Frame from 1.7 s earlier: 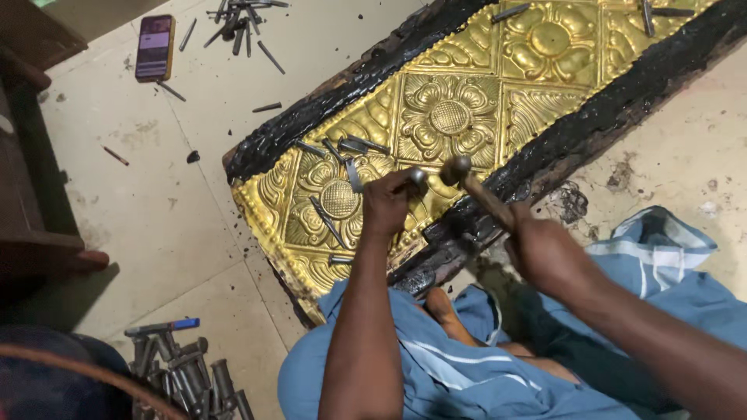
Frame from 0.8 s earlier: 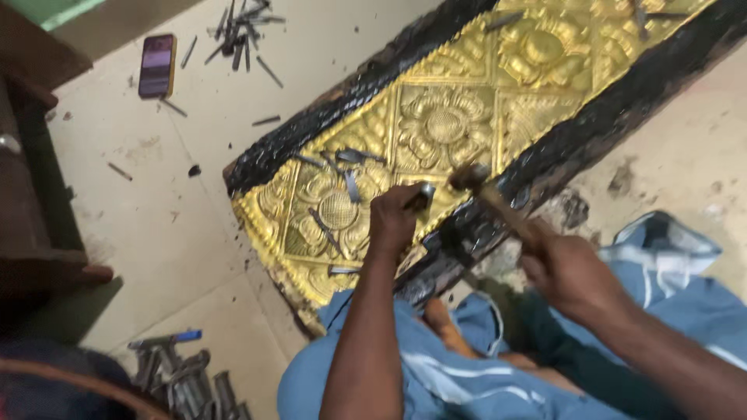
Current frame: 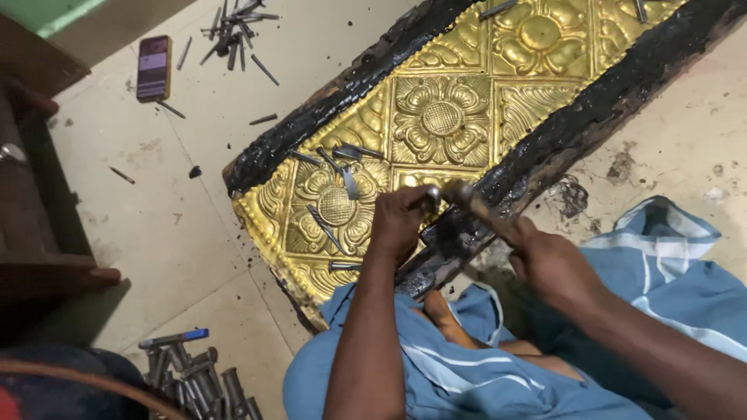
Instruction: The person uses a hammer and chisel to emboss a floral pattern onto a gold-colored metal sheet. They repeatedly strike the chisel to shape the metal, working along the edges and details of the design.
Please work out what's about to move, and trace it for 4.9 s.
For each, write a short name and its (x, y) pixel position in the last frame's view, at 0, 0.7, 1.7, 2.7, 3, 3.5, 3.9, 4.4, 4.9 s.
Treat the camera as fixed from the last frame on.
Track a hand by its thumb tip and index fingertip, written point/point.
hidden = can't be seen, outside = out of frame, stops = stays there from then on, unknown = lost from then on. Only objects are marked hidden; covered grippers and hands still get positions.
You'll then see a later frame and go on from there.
wooden-handled hammer: (483, 212) (702, 201) hidden (487, 169) (652, 111) (656, 216) (660, 198) (483, 217) (499, 207)
thick steel chisel: (428, 198) (292, 234) (396, 183) (410, 185) (417, 191) (418, 188) (419, 193) (421, 203) (405, 189)
left hand: (425, 204)/(432, 188) (296, 232)/(295, 227) (400, 188)/(400, 172) (408, 185)/(414, 168) (409, 187)/(416, 169) (415, 195)/(424, 177) (409, 204)/(425, 182) (409, 209)/(427, 189) (404, 189)/(407, 177)
right hand: (521, 264)/(518, 239) (693, 218)/(709, 208) (524, 208)/(529, 193) (506, 234)/(505, 210) (531, 220)/(547, 202) (527, 230)/(533, 220) (521, 246)/(529, 231) (516, 263)/(523, 251) (518, 254)/(523, 245)

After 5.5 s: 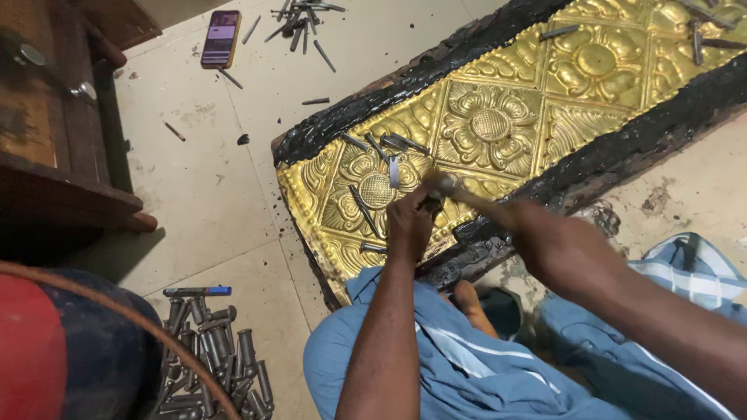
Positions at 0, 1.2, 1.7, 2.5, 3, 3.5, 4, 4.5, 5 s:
wooden-handled hammer: (474, 202) (673, 202) (636, 272) (707, 251) (659, 108) (563, 86) (595, 97) (618, 138) (609, 211)
thick steel chisel: (432, 201) (443, 210) (448, 209) (456, 213) (430, 188) (424, 189) (433, 199) (434, 195) (445, 196)
left hand: (436, 197)/(438, 184) (442, 213)/(451, 197) (441, 217)/(455, 200) (438, 223)/(462, 204) (425, 196)/(429, 180) (424, 192)/(425, 179) (435, 194)/(432, 182) (432, 196)/(435, 184) (442, 202)/(449, 190)
right hand: (530, 235)/(513, 208) (542, 257)/(547, 247) (547, 276)/(546, 255) (569, 281)/(574, 276) (599, 220)/(615, 217) (552, 195)/(568, 178) (571, 197)/(587, 161) (552, 212)/(558, 194) (557, 244)/(568, 232)

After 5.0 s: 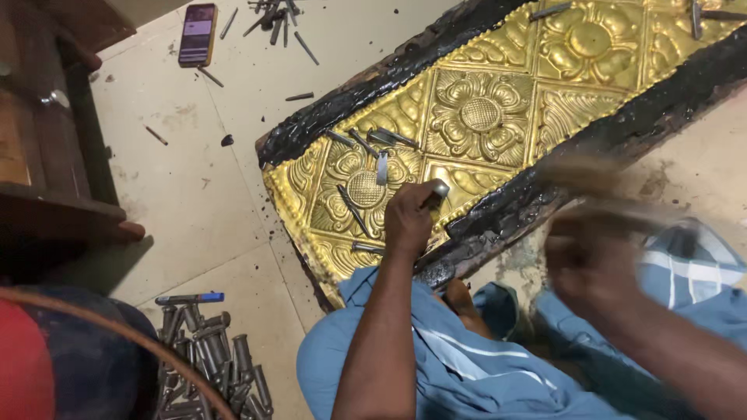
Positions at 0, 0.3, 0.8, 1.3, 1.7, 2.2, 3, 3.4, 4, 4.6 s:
wooden-handled hammer: (601, 204) (641, 138) (695, 174) (638, 124) (656, 114) (483, 175) (707, 174) (718, 181) (512, 198) (687, 160)
thick steel chisel: (435, 195) (427, 196) (432, 188) (430, 181) (431, 178) (428, 189) (438, 188) (445, 187) (448, 191) (450, 196)
left hand: (432, 201)/(438, 188) (425, 194)/(431, 180) (429, 191)/(434, 175) (426, 191)/(429, 179) (427, 188)/(425, 174) (420, 192)/(422, 180) (430, 196)/(438, 179) (428, 193)/(442, 178) (437, 193)/(449, 181) (440, 199)/(455, 189)
right hand: (549, 240)/(560, 227) (569, 237)/(567, 212) (570, 212)/(573, 203) (544, 213)/(549, 182) (552, 208)/(556, 172) (524, 216)/(526, 185) (564, 219)/(580, 197) (580, 224)/(592, 207) (538, 261)/(540, 239) (574, 251)/(576, 245)

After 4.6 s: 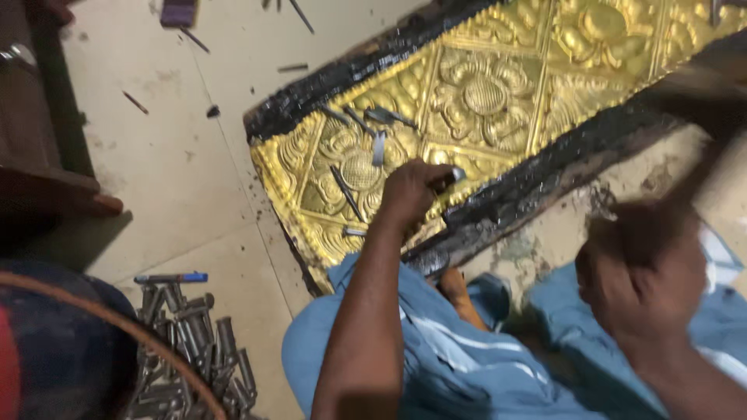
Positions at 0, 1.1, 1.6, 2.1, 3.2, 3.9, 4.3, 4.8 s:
wooden-handled hammer: (706, 152) (562, 194) (541, 121) (492, 186) (575, 87) (468, 164) (467, 184) (502, 179)
thick steel chisel: (447, 178) (422, 148) (427, 164) (435, 168) (423, 160) (417, 176) (418, 179) (428, 183)
left hand: (436, 181)/(453, 171) (421, 161)/(428, 141) (426, 171)/(429, 150) (433, 171)/(433, 156) (427, 166)/(424, 151) (419, 172)/(418, 158) (427, 174)/(427, 166) (426, 173)/(430, 156)
right hand: (575, 242)/(577, 236) (545, 248)/(559, 233) (541, 202)/(540, 173) (537, 224)/(544, 201) (549, 193)/(558, 158) (513, 206)/(514, 188) (519, 222)/(510, 201) (530, 234)/(526, 193)

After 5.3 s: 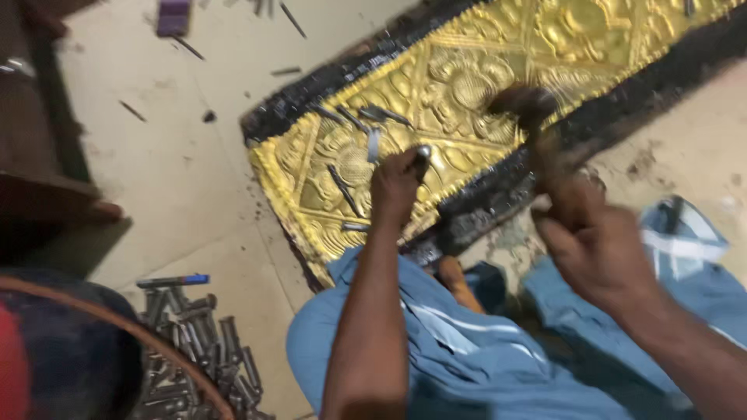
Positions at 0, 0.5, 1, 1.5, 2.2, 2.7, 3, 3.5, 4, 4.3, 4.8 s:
wooden-handled hammer: (537, 142) (609, 166) (658, 232) (496, 214) (605, 260) (602, 213) (628, 208) (696, 194) (658, 208) (570, 119) (572, 168)
thick steel chisel: (420, 160) (431, 175) (432, 182) (436, 192) (374, 160) (432, 161) (436, 159) (434, 166) (432, 167) (436, 175) (444, 187)
left hand: (422, 174)/(423, 162) (428, 182)/(437, 168) (428, 188)/(440, 172) (425, 200)/(441, 185) (380, 164)/(372, 146) (430, 164)/(434, 144) (432, 172)/(449, 158) (434, 174)/(448, 157) (441, 174)/(447, 162) (438, 183)/(443, 172) (443, 184)/(450, 171)
right hand: (548, 235)/(556, 215) (556, 249)/(557, 232) (548, 257)/(553, 243) (525, 268)/(535, 251) (546, 263)/(532, 258) (593, 252)/(596, 250) (606, 208)/(611, 181) (552, 192)/(558, 170) (547, 222)/(536, 181) (562, 219)/(564, 172) (568, 237)/(575, 189)

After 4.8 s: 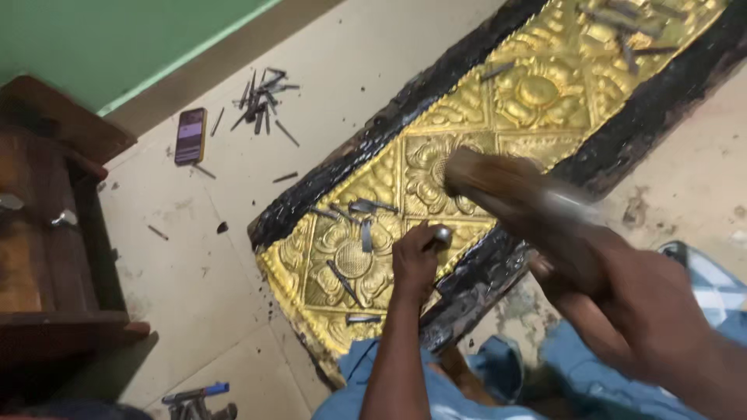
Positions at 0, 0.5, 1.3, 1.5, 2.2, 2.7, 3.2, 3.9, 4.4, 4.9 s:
wooden-handled hammer: (537, 216) (642, 261) (555, 188) (501, 250) (511, 223) (464, 243) (464, 233) (598, 172) (656, 160) (482, 203)
thick steel chisel: (438, 238) (441, 237) (444, 236) (448, 246) (421, 227) (421, 234) (415, 232) (412, 231) (424, 213) (430, 219)
left hand: (436, 235)/(440, 223) (442, 240)/(442, 226) (442, 244)/(448, 230) (440, 248)/(450, 232) (422, 228)/(424, 215) (413, 239)/(424, 218) (420, 235)/(425, 221) (416, 235)/(424, 217) (422, 224)/(422, 206) (430, 219)/(429, 211)
right hand: (550, 284)/(545, 236) (559, 279)/(548, 242) (560, 283)/(556, 258) (539, 303)/(525, 272) (514, 256)/(522, 263) (517, 265)/(522, 265) (509, 271)/(507, 254) (526, 247)/(519, 233) (541, 238)/(533, 206) (532, 239)/(533, 224)

